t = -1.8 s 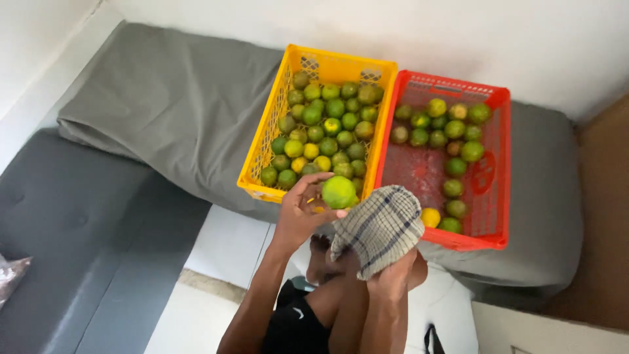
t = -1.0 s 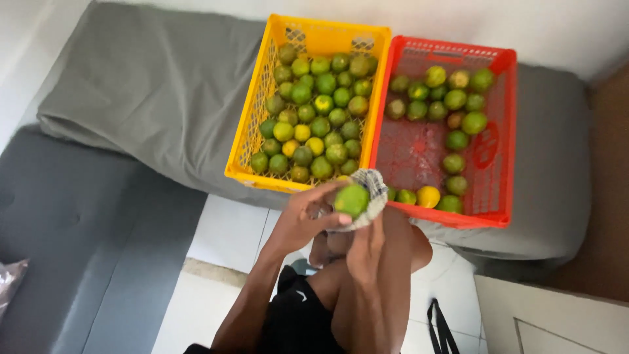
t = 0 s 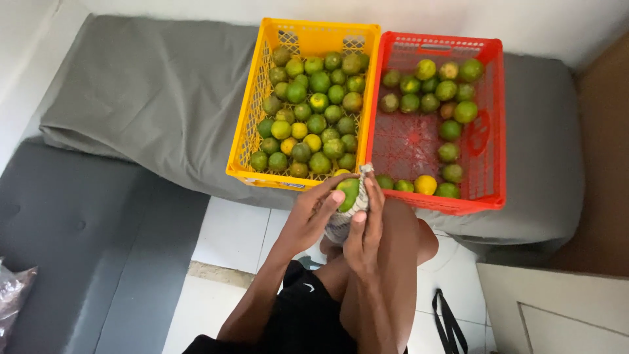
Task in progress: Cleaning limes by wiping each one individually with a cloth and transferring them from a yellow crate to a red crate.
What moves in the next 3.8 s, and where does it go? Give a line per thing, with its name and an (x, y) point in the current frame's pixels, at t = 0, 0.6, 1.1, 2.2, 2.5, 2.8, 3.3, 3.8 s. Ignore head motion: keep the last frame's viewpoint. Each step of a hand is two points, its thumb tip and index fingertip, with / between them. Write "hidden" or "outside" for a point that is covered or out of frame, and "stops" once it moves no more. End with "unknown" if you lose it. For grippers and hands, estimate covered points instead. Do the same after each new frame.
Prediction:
bright green lime: (347, 194) (347, 191) (346, 194) (349, 199) (352, 207) (349, 201) (359, 219) (347, 200)
checkered cloth: (354, 207) (345, 215) (346, 211) (354, 202) (353, 217) (360, 194) (354, 196) (351, 204)
left hand: (340, 197)/(351, 174) (350, 211)/(346, 172) (347, 217)/(344, 181) (348, 219)/(348, 186) (350, 230)/(353, 186) (351, 220)/(347, 184) (359, 238)/(355, 201) (354, 217)/(348, 184)
right hand: (359, 211)/(366, 178) (366, 197)/(364, 167) (371, 197)/(363, 171) (372, 210)/(363, 174) (379, 204)/(370, 189) (378, 206)/(373, 173) (384, 200)/(374, 179) (376, 198)/(366, 177)

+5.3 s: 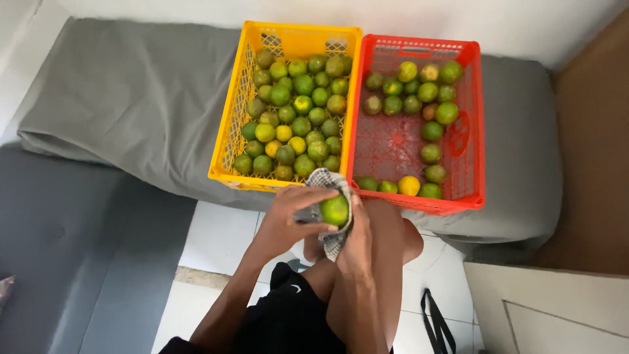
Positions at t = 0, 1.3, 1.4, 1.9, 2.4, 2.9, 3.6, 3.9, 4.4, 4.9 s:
bright green lime: (334, 209) (337, 201) (343, 218) (332, 200) (329, 190) (333, 210) (324, 199) (327, 195) (325, 190) (334, 214)
checkered cloth: (334, 208) (345, 194) (347, 198) (332, 208) (337, 199) (346, 198) (333, 204) (334, 209) (334, 202) (346, 215)
left hand: (336, 229)/(337, 191) (338, 222)/(334, 184) (343, 238)/(339, 201) (332, 218)/(332, 187) (327, 206)/(325, 178) (331, 226)/(330, 193) (327, 215)/(327, 181) (328, 211)/(326, 176) (320, 198)/(322, 187) (336, 228)/(337, 198)
right hand: (353, 199)/(341, 181) (361, 202)/(359, 178) (366, 199)/(354, 177) (359, 200)/(351, 180) (339, 206)/(347, 176) (350, 210)/(346, 184) (335, 211)/(341, 182) (348, 205)/(346, 175) (336, 214)/(355, 181) (359, 231)/(359, 185)

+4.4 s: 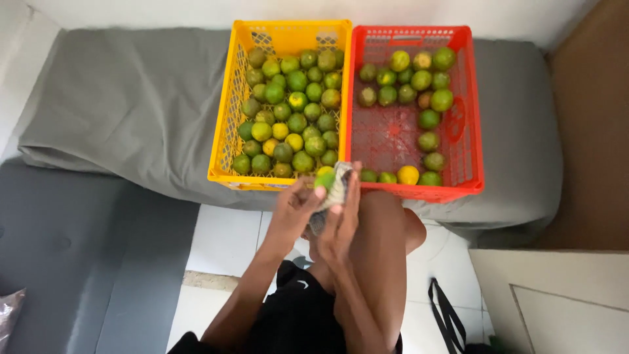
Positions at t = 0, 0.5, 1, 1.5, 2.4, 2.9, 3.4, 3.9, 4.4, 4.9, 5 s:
bright green lime: (324, 182) (335, 205) (340, 200) (351, 194) (332, 176) (330, 181) (330, 189) (335, 185) (340, 182) (348, 185) (349, 187)
checkered cloth: (334, 193) (347, 205) (347, 194) (345, 188) (339, 201) (344, 191) (355, 205) (350, 205) (342, 203) (347, 205) (351, 204)
left hand: (320, 191)/(322, 181) (338, 219)/(338, 190) (342, 214)/(342, 186) (351, 212)/(340, 180) (328, 189)/(323, 163) (325, 194)/(323, 168) (309, 189)/(335, 177) (329, 198)/(323, 161) (343, 198)/(333, 159) (352, 202)/(345, 167) (354, 210)/(349, 171)
right hand: (336, 205)/(354, 171) (360, 220)/(358, 175) (367, 209)/(377, 171) (377, 192)/(370, 163) (358, 217)/(351, 171) (350, 218)/(351, 174) (377, 202)/(378, 186) (370, 206)/(360, 186) (370, 206)/(358, 165) (387, 222)/(369, 177) (367, 226)/(367, 179)

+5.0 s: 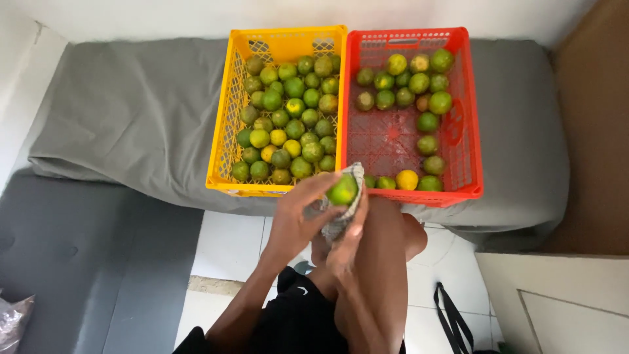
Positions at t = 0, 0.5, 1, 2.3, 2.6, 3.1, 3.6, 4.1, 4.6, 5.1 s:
bright green lime: (342, 190) (342, 210) (321, 188) (335, 210) (333, 189) (334, 201) (345, 200) (333, 197) (324, 187) (333, 197)
checkered cloth: (345, 206) (338, 205) (331, 189) (347, 199) (342, 190) (344, 193) (347, 204) (340, 191) (332, 201) (332, 214)
left hand: (347, 212)/(341, 173) (341, 227)/(339, 192) (323, 202)/(319, 172) (343, 228)/(335, 189) (337, 207)/(330, 174) (337, 219)/(332, 185) (344, 219)/(345, 185) (337, 215)/(334, 179) (325, 207)/(321, 178) (340, 212)/(336, 176)
right hand: (360, 227)/(361, 181) (379, 233)/(343, 186) (322, 236)/(324, 183) (376, 216)/(358, 176) (344, 201)/(355, 173) (353, 198)/(358, 168) (359, 209)/(371, 197) (348, 203)/(354, 190) (337, 204)/(347, 173) (365, 194)/(341, 182)

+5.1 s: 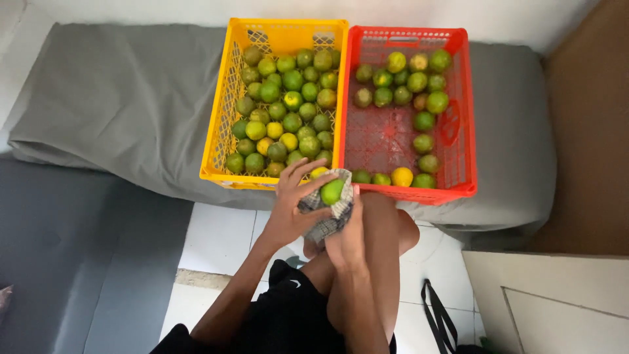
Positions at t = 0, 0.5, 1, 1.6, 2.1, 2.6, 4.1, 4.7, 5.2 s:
bright green lime: (332, 192) (341, 206) (343, 189) (324, 168) (334, 178) (343, 190) (331, 211) (333, 204) (335, 198)
checkered cloth: (329, 208) (329, 214) (331, 210) (328, 210) (335, 212) (341, 203) (332, 196) (319, 178) (340, 194)
left hand: (339, 207)/(337, 171) (340, 224)/(346, 186) (348, 208)/(346, 169) (333, 183)/(316, 150) (343, 197)/(326, 161) (343, 209)/(339, 173) (330, 226)/(335, 192) (315, 200)/(310, 168) (333, 215)/(338, 178)
right hand: (363, 190)/(339, 176) (360, 176)/(335, 180) (371, 187)/(347, 182) (353, 182)/(331, 181) (365, 193)/(343, 191) (378, 193)/(359, 172) (348, 190)/(333, 167) (317, 198)/(313, 175) (346, 192)/(346, 166)

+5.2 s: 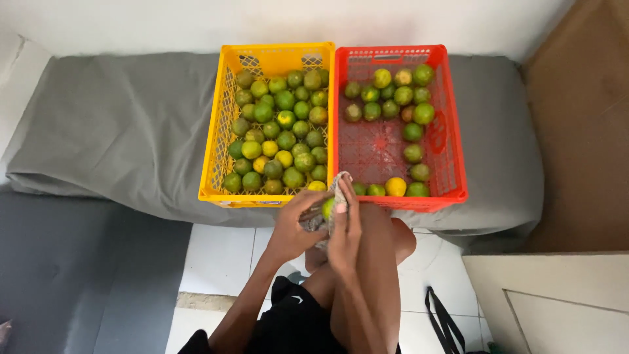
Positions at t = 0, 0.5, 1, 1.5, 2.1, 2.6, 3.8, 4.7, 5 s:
bright green lime: (329, 208) (329, 206) (341, 198) (319, 192) (291, 127) (317, 120) stops
checkered cloth: (334, 205) (326, 226) (336, 220) (323, 208) (312, 217) (316, 216) (375, 209) (380, 212) (374, 210)
large yellow-green lime: (424, 113) (424, 113) (424, 113) (424, 113) (424, 113) (424, 113) (424, 113) (414, 90) (402, 101)
left hand: (329, 225)/(332, 189) (332, 221)/(329, 191) (343, 216)/(337, 183) (321, 201)/(315, 179) (292, 132)/(281, 121) (304, 112)/(308, 122) (393, 104)/(391, 93) (424, 95)/(400, 84) (387, 87)/(411, 102)
right hand: (340, 202)/(339, 177) (349, 189)/(329, 189) (359, 179)/(352, 183) (324, 207)/(332, 178) (334, 197)/(324, 185) (336, 196)/(319, 183) (414, 188)/(419, 169) (425, 205)/(429, 181) (406, 202)/(416, 179)

